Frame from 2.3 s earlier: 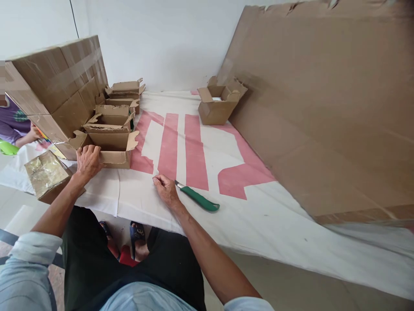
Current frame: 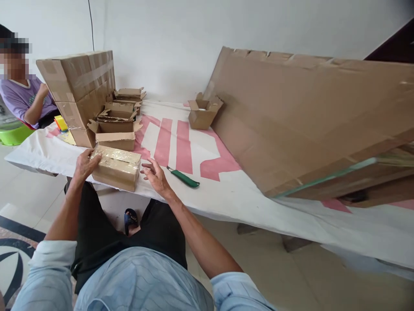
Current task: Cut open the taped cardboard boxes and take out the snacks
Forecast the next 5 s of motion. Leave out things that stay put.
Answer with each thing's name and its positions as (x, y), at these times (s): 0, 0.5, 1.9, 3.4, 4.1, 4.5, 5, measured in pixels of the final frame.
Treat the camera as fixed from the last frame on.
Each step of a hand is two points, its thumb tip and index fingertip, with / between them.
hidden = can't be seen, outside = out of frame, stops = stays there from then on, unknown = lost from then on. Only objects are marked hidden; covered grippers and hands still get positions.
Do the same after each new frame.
small taped cardboard box: (116, 168) (129, 171) stops
left hand: (100, 155)/(98, 152) (108, 165)/(108, 161) (106, 167)/(105, 164) (106, 169)/(106, 168) (107, 169)/(109, 172) (107, 165)/(110, 167) (106, 165)/(109, 165)
right hand: (143, 168)/(143, 159) (157, 159)/(149, 160) (152, 163)/(149, 161) (152, 162)/(149, 162) stops

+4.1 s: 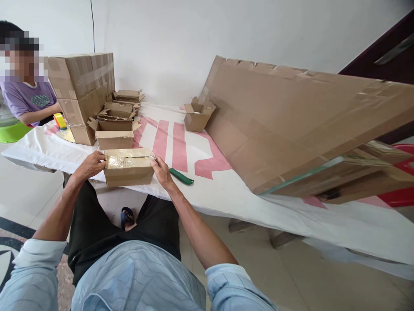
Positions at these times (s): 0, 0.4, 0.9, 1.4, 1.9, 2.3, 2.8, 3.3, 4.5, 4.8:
small taped cardboard box: (129, 167) (129, 166) (129, 166) (129, 166) (129, 162) (127, 158) (127, 159) (127, 162) stops
green utility knife: (180, 176) (180, 176) (180, 176) (180, 176) (180, 176) (180, 176) (172, 166) (118, 126) (107, 136) (107, 136)
left hand: (106, 164)/(108, 168) (106, 161)/(109, 164) (106, 161)/(108, 161) (105, 162)/(108, 157) (117, 157)/(117, 152) (111, 153)/(113, 150) (110, 160)/(113, 151) (109, 166)/(112, 153) stops
right hand: (150, 158)/(147, 160) (150, 159)/(147, 160) (150, 160)/(148, 162) (150, 159)/(147, 158) (149, 155)/(147, 156) (155, 157)/(154, 155) (175, 172)/(176, 175) (127, 146)/(128, 150) (123, 150)/(125, 154) (117, 149)/(121, 154)

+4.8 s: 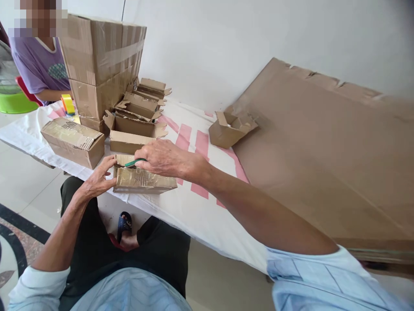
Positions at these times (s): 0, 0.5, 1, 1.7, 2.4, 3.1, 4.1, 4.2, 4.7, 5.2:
small taped cardboard box: (144, 176) (143, 171) (152, 173) (156, 173) (159, 172) (158, 175) (161, 176) (161, 176) (161, 171) (160, 172)
green utility knife: (138, 162) (176, 161) (194, 164) (196, 166) (241, 167) (225, 168) (214, 168) (214, 168) (247, 161) (211, 187)
left hand: (118, 179)/(124, 162) (119, 174)/(124, 160) (128, 175)/(132, 162) (132, 176)/(137, 163) (141, 176)/(140, 163) (139, 178)/(139, 160) (142, 179)/(143, 163) (143, 180)/(144, 162) (142, 178)/(144, 154) (140, 176)/(143, 154)
right hand: (136, 162)/(140, 168) (173, 159)/(175, 165) (190, 163)/(186, 166) (192, 163)/(189, 166) (228, 168)/(219, 168) (208, 170)/(198, 171) (202, 169)/(199, 170) (200, 168)/(199, 170) (234, 163)/(224, 161) (198, 184)/(193, 182)

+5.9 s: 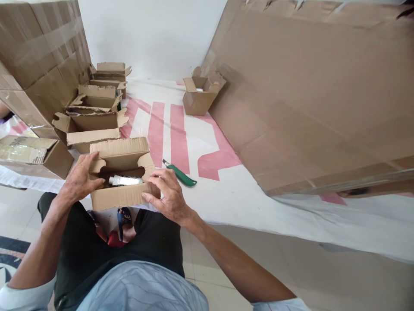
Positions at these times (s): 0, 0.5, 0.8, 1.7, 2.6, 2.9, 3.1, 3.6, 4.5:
left hand: (102, 178)/(99, 152) (91, 163)/(93, 152) (88, 168)/(94, 164) (89, 171)/(89, 175) (108, 190)/(96, 161) (109, 197)/(94, 160) (108, 195)/(93, 162) (106, 196)/(93, 164) (130, 140)/(129, 139)
right hand: (144, 191)/(142, 184) (154, 178)/(151, 170) (142, 178)/(136, 179) (158, 165)/(157, 171) (150, 165)/(151, 170) (126, 175)/(130, 178) (127, 149)/(128, 151) unknown

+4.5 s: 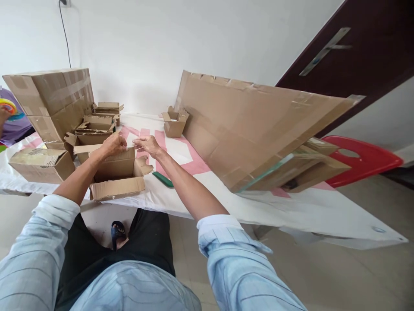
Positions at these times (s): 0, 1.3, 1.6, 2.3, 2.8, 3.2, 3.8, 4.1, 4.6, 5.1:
right hand: (129, 142)/(134, 144) (134, 158)/(127, 154) (135, 160)/(126, 156) (135, 162)/(129, 163) (134, 158)/(134, 154) (132, 154)/(136, 160) (135, 160)/(137, 160) (137, 160)/(139, 161) (136, 159)/(143, 162) (138, 157)/(144, 162)

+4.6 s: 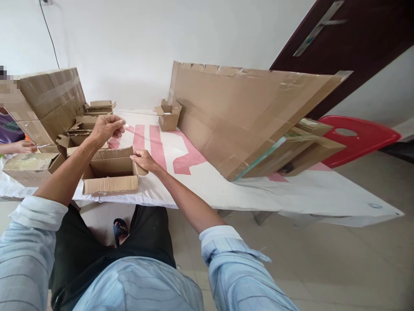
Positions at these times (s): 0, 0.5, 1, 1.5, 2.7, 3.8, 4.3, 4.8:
small taped cardboard box: (112, 173) (112, 172) (118, 177) (120, 177) stops
left hand: (128, 122)/(122, 128) (79, 152)/(78, 149) (17, 204)/(16, 201) (27, 225)/(25, 221) (19, 230)/(18, 236) (18, 239)/(14, 240) (9, 237)/outside (2, 234)/outside
right hand: (129, 157)/(136, 160) (131, 156)/(138, 159) (132, 161)/(140, 164) (135, 163)/(139, 164) stops

